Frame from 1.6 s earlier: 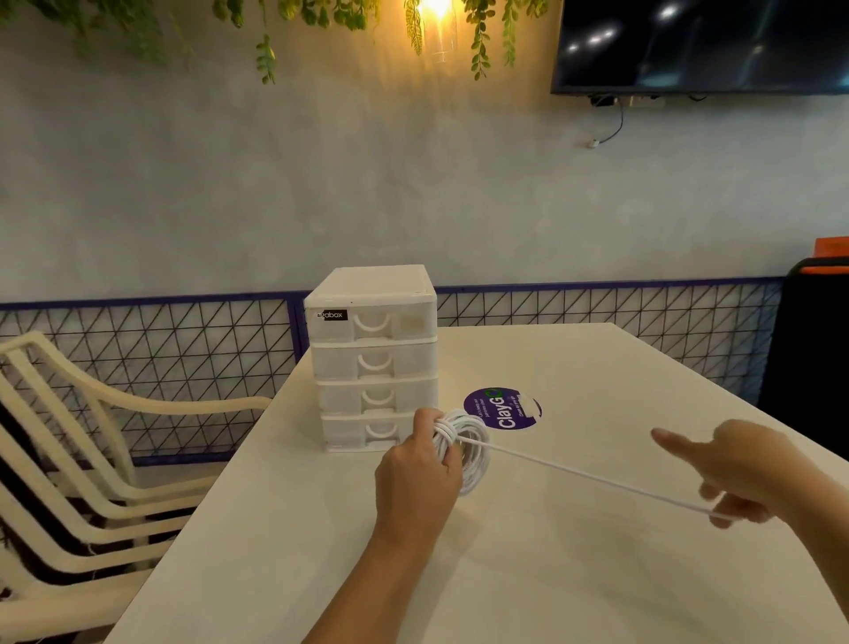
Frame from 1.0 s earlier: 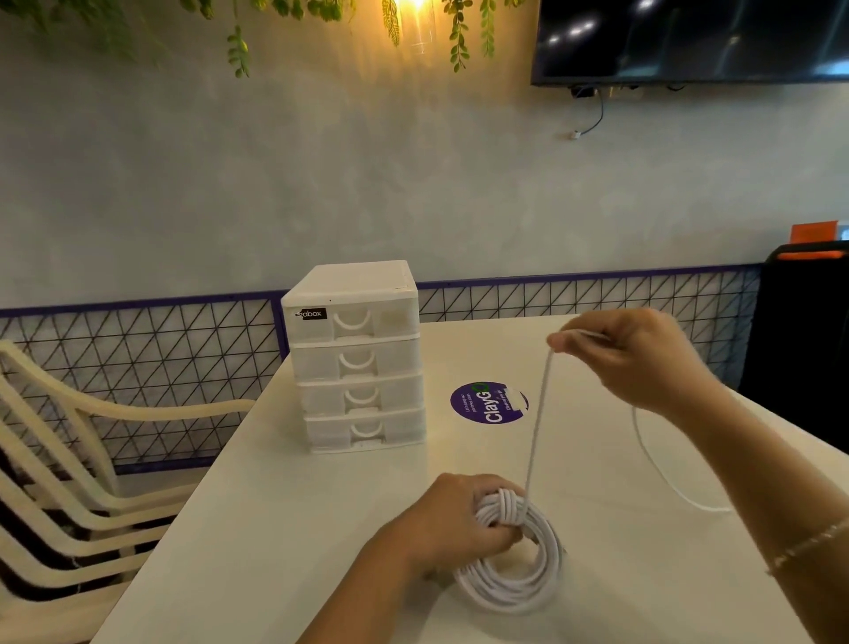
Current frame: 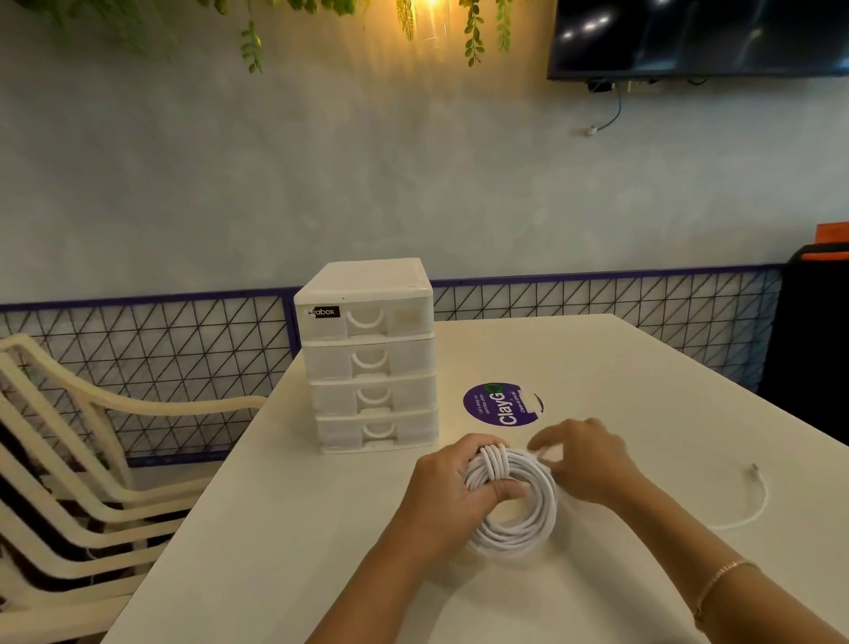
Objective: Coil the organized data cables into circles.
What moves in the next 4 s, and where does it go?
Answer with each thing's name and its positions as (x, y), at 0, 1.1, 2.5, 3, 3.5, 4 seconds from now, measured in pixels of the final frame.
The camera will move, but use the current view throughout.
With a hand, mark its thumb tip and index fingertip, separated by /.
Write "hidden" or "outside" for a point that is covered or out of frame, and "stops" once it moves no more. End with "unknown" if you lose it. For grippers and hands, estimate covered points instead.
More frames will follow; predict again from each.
white data cable bundle: (511, 499) (493, 473) (468, 491) (541, 541) (528, 508) (484, 472)
left hand: (531, 482)/(517, 451) (498, 458)/(488, 415) (467, 460)/(465, 430) (541, 509)/(543, 479) (540, 481)/(529, 447) (483, 430)/(465, 420)
right hand: (527, 455)/(526, 442) (472, 473)/(469, 479) (599, 355)/(602, 352) (547, 353)/(561, 352) (530, 442)/(551, 449) (482, 486)/(489, 486)

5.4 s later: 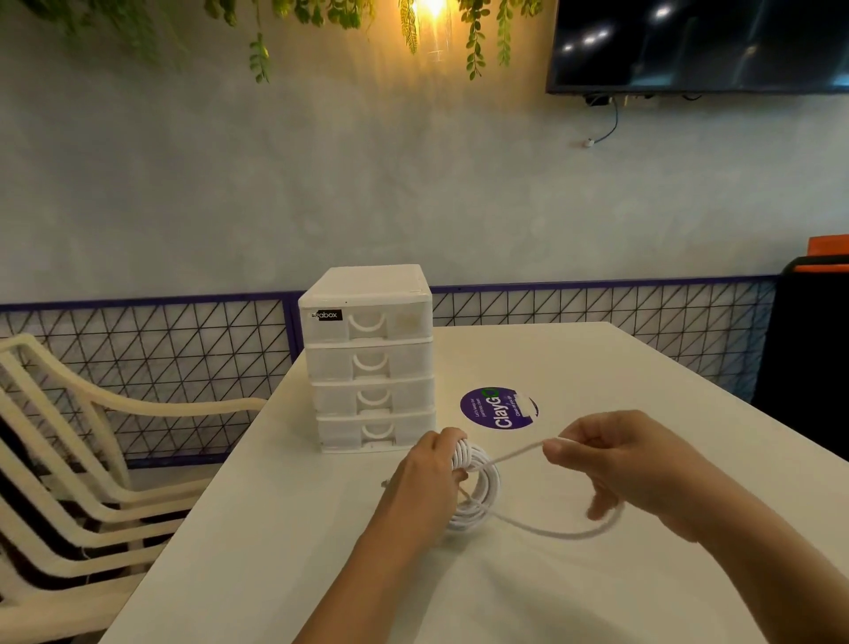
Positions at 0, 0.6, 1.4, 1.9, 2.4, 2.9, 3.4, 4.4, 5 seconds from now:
white data cable bundle: (472, 486) (507, 529) (512, 505) (474, 474) (476, 474) (488, 487) (475, 492) (491, 499) (464, 472)
left hand: (462, 454)/(465, 422) (520, 505)/(512, 473) (528, 475)/(516, 425) (474, 439)/(461, 418) (491, 454)/(467, 427) (502, 477)/(501, 428) (482, 468)/(485, 429) (497, 480)/(499, 428) (469, 437)/(451, 414)
right hand: (539, 444)/(554, 470) (541, 355)/(545, 357) (522, 454)/(524, 459) (507, 449)/(505, 444) (472, 456)/(470, 446) (484, 495)/(496, 514) (504, 426)/(508, 462) (483, 417)/(493, 437) (475, 499)/(477, 488)

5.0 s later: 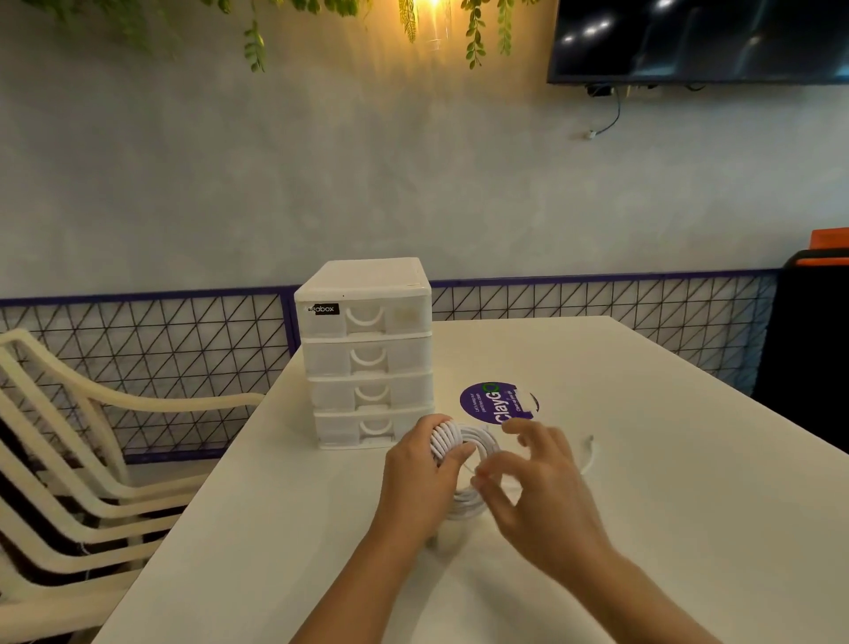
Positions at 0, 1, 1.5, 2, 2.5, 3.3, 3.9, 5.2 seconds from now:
white data cable bundle: (464, 469) (473, 464) (476, 466) (464, 464) (463, 471) (455, 469) (461, 465) (448, 464)
left hand: (469, 434)/(451, 410) (480, 425)/(469, 412) (488, 450)/(477, 414) (464, 434)/(449, 409) (476, 442)/(456, 416) (462, 431)/(450, 418) (475, 429)/(466, 421) (458, 439)/(444, 412)
right hand: (475, 496)/(477, 485) (463, 456)/(465, 463) (463, 461)/(483, 480) (486, 444)/(486, 476) (523, 445)/(532, 473) (473, 446)/(453, 442) (476, 481)/(462, 467) (467, 477)/(465, 494)

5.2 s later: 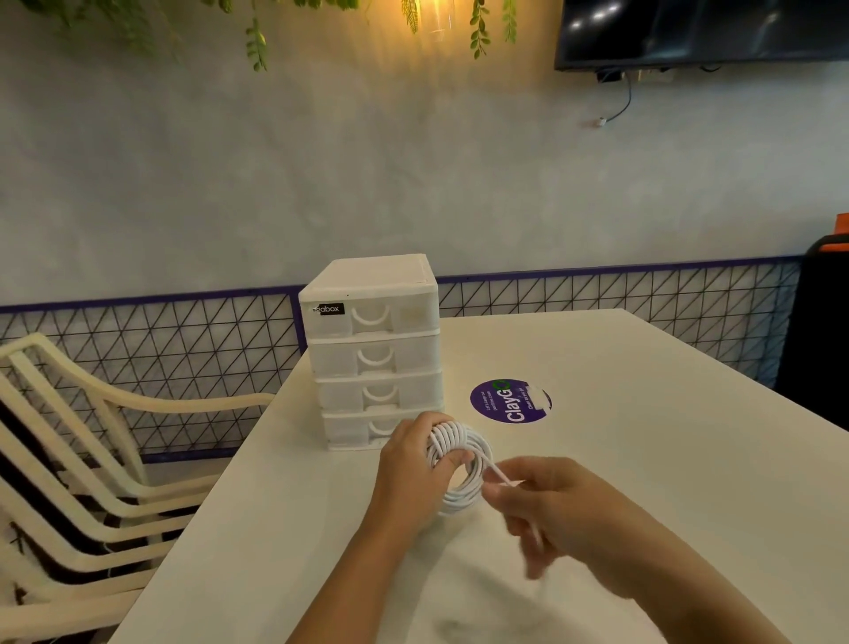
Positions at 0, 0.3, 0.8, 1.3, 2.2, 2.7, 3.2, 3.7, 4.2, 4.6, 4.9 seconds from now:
white data cable bundle: (458, 466) (465, 470) (489, 488) (490, 491) (460, 459) (444, 457) (469, 467) (474, 470) (504, 490) (511, 504) (513, 504)
left hand: (468, 440)/(453, 413) (474, 446)/(462, 403) (508, 473)/(497, 438) (513, 466)/(497, 437) (466, 423)/(449, 393) (449, 417)/(425, 407) (484, 445)/(471, 404) (469, 442)/(484, 410) (514, 462)/(501, 436) (536, 468)/(507, 447) (522, 455)/(507, 451)
right hand: (477, 481)/(476, 498) (526, 418)/(531, 418) (516, 353)/(527, 337) (487, 355)/(501, 352) (485, 427)/(480, 410) (453, 443)/(442, 429) (463, 457)/(479, 484) (489, 443)/(483, 469) (514, 362)/(512, 376) (493, 372)/(503, 368) (491, 375)/(502, 376)

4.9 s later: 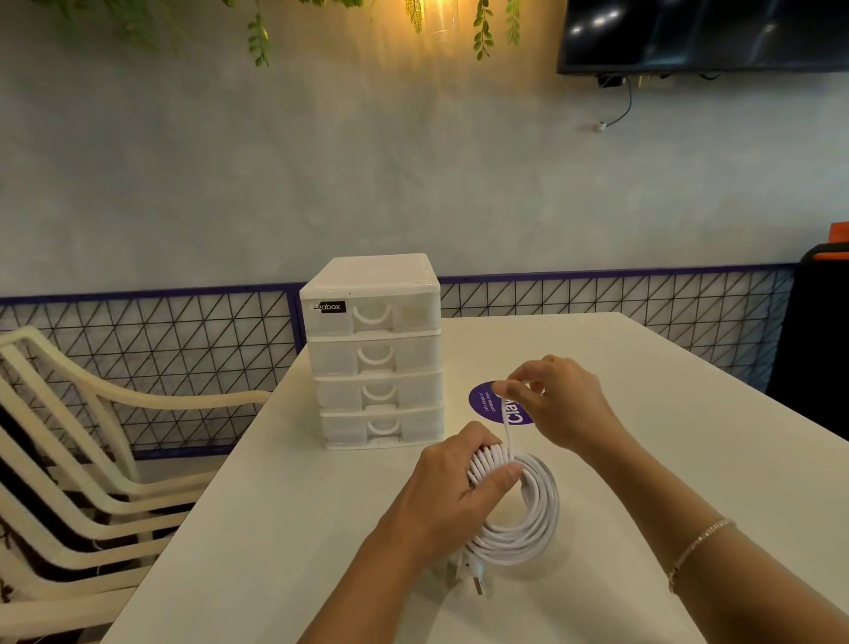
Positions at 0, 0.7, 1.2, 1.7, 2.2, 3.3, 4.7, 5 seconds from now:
white data cable bundle: (513, 506) (492, 474) (455, 460) (449, 465) (465, 469) (490, 494) (480, 498) (478, 502)
left hand: (524, 457)/(508, 453) (502, 438)/(485, 409) (461, 413)/(443, 403) (476, 435)/(450, 408) (484, 439)/(473, 404) (507, 456)/(490, 429) (501, 460)/(484, 436) (505, 473)/(486, 442)
right hand: (492, 377)/(503, 377) (499, 437)/(503, 450) (458, 447)/(453, 440) (461, 446)/(473, 463) (483, 451)/(476, 455) (498, 429)/(491, 433) (495, 440)/(478, 426) (496, 451)/(491, 459)

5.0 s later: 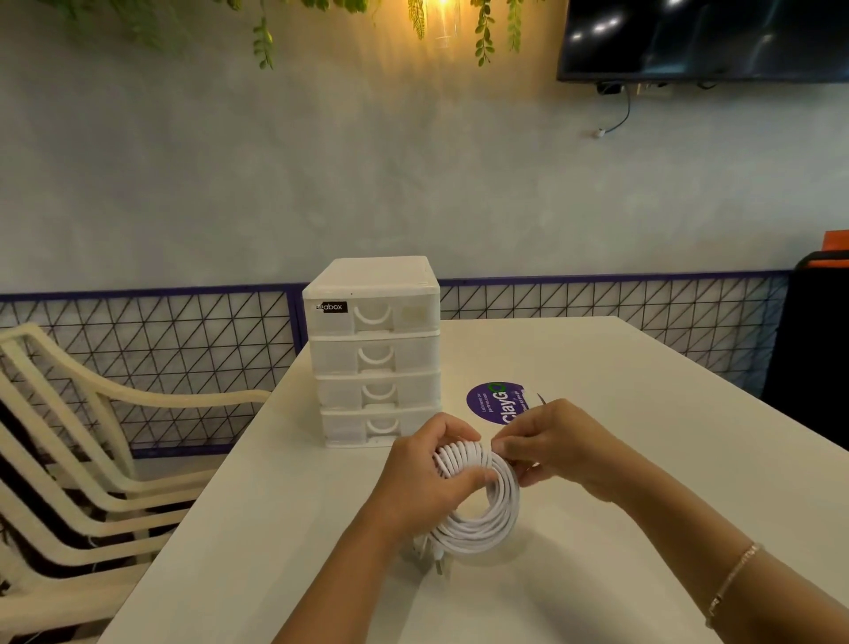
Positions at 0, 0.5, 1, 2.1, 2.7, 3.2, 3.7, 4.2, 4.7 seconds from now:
white data cable bundle: (475, 498) (481, 506) (474, 500) (482, 487) (473, 478) (469, 475) (466, 476) (472, 480) (464, 484)
left hand: (501, 470)/(484, 440) (510, 481)/(503, 453) (491, 482)/(489, 452) (491, 466)/(492, 436) (481, 445)/(488, 416) (474, 449)/(477, 422) (474, 446)/(465, 414) (475, 436)/(471, 418) (470, 426)/(469, 433)
right hand: (493, 449)/(488, 456) (496, 456)/(493, 463) (490, 454)/(494, 461) (494, 449)/(485, 449) (464, 434)/(465, 436) (460, 433)/(464, 437) (465, 416)/(461, 447) (458, 428)/(452, 438) (466, 401)/(447, 446)

